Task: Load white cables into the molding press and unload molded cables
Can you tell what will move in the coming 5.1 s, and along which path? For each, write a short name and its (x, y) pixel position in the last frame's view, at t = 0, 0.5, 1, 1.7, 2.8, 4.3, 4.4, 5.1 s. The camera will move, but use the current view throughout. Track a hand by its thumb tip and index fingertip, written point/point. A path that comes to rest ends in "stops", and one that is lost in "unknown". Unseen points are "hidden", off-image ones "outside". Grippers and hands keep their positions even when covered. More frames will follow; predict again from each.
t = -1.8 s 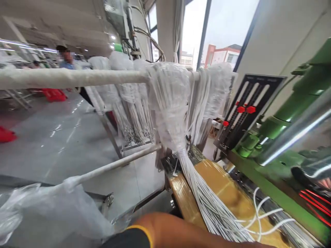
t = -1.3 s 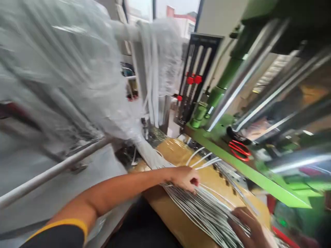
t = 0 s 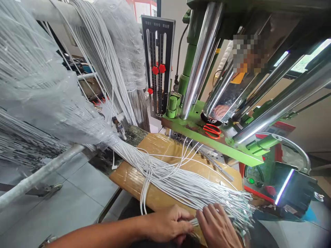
metal fixture bar: (218, 167) (218, 167) (216, 162) (200, 180) (200, 182) (202, 177) (204, 181) (205, 179)
small bunch of white cables: (192, 221) (178, 213) (179, 193) (187, 203) (189, 191) (190, 182) stops
left hand: (187, 228)/(183, 238) (185, 217)/(181, 230) (191, 195)/(185, 196) (188, 204)/(201, 207) (193, 194)/(201, 195) (193, 180)/(197, 184) (194, 178)/(196, 184) (196, 172)/(194, 169)
right hand: (212, 217)/(206, 218) (201, 211)/(197, 187) (225, 174)/(220, 164) (201, 197)/(201, 183) (197, 198)/(199, 183) (199, 194)/(200, 183) (200, 194)/(202, 183) (202, 194)/(202, 183)

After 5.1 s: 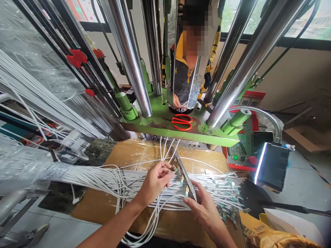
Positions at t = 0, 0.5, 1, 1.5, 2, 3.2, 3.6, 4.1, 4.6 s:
small bunch of white cables: (167, 150) (167, 150) (167, 150) (167, 150) (167, 150) (170, 137) (169, 138) (165, 140) (155, 138)
small bunch of white cables: (169, 186) (168, 186) (174, 187) (174, 184) (173, 185) (182, 181) stops
left hand: (174, 173)/(174, 170) (174, 175)/(182, 175) (176, 173)/(185, 169) (178, 167)/(182, 169) (178, 167)/(183, 169) (169, 142)/(167, 131) (174, 138)/(174, 140) (171, 136)/(172, 140) (159, 135)/(164, 141)
right hand: (185, 197)/(186, 181) (186, 196)/(186, 180) (192, 200)/(192, 182) (194, 199)/(193, 182) (193, 199)/(192, 182) (206, 166)/(208, 169) unknown

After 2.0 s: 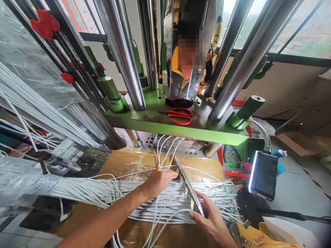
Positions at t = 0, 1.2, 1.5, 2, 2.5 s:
small bunch of white cables: (167, 152) (167, 144) (166, 146) (163, 147) (152, 146)
small bunch of white cables: (170, 194) (179, 190) stops
left hand: (175, 176)/(180, 177) (166, 150)/(163, 139) (170, 146)/(171, 147) (167, 144)/(168, 147) (155, 143)/(161, 149)
right hand: (190, 210)/(189, 191) (202, 174)/(205, 177) unknown

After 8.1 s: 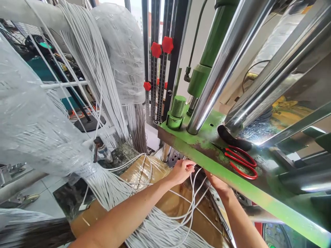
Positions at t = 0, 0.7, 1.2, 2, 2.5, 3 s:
small bunch of white cables: (194, 183) hidden hidden (200, 189) (200, 195) (199, 185)

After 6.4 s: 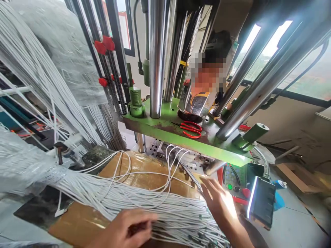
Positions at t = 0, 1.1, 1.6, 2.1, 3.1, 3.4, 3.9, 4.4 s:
small bunch of white cables: hidden hidden hidden hidden hidden (162, 195) (160, 218) outside
left hand: (147, 232)/(153, 220) (87, 241)/(86, 230) (85, 243)/(86, 221) (148, 247)/outside (149, 196)/(155, 195) (148, 195)/(151, 196) (148, 221)/(146, 223) outside

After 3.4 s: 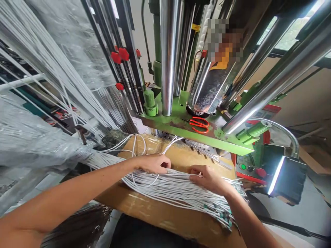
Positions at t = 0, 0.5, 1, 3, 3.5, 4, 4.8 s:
metal fixture bar: (203, 150) (203, 150) (203, 150) hidden hidden hidden (192, 176)
small bunch of white cables: (178, 172) (179, 191) (184, 218) (124, 198) (178, 203) (182, 201) (182, 201)
left hand: (165, 172)/(168, 173) (170, 193)/(167, 194) (174, 230)/(178, 237) (184, 193)/(176, 191) (180, 204)/(187, 201) (184, 200)/(193, 201) (188, 201)/(195, 203)
right hand: (192, 175)/(187, 174) (186, 190)/(189, 195) (206, 210)/(202, 215) unknown

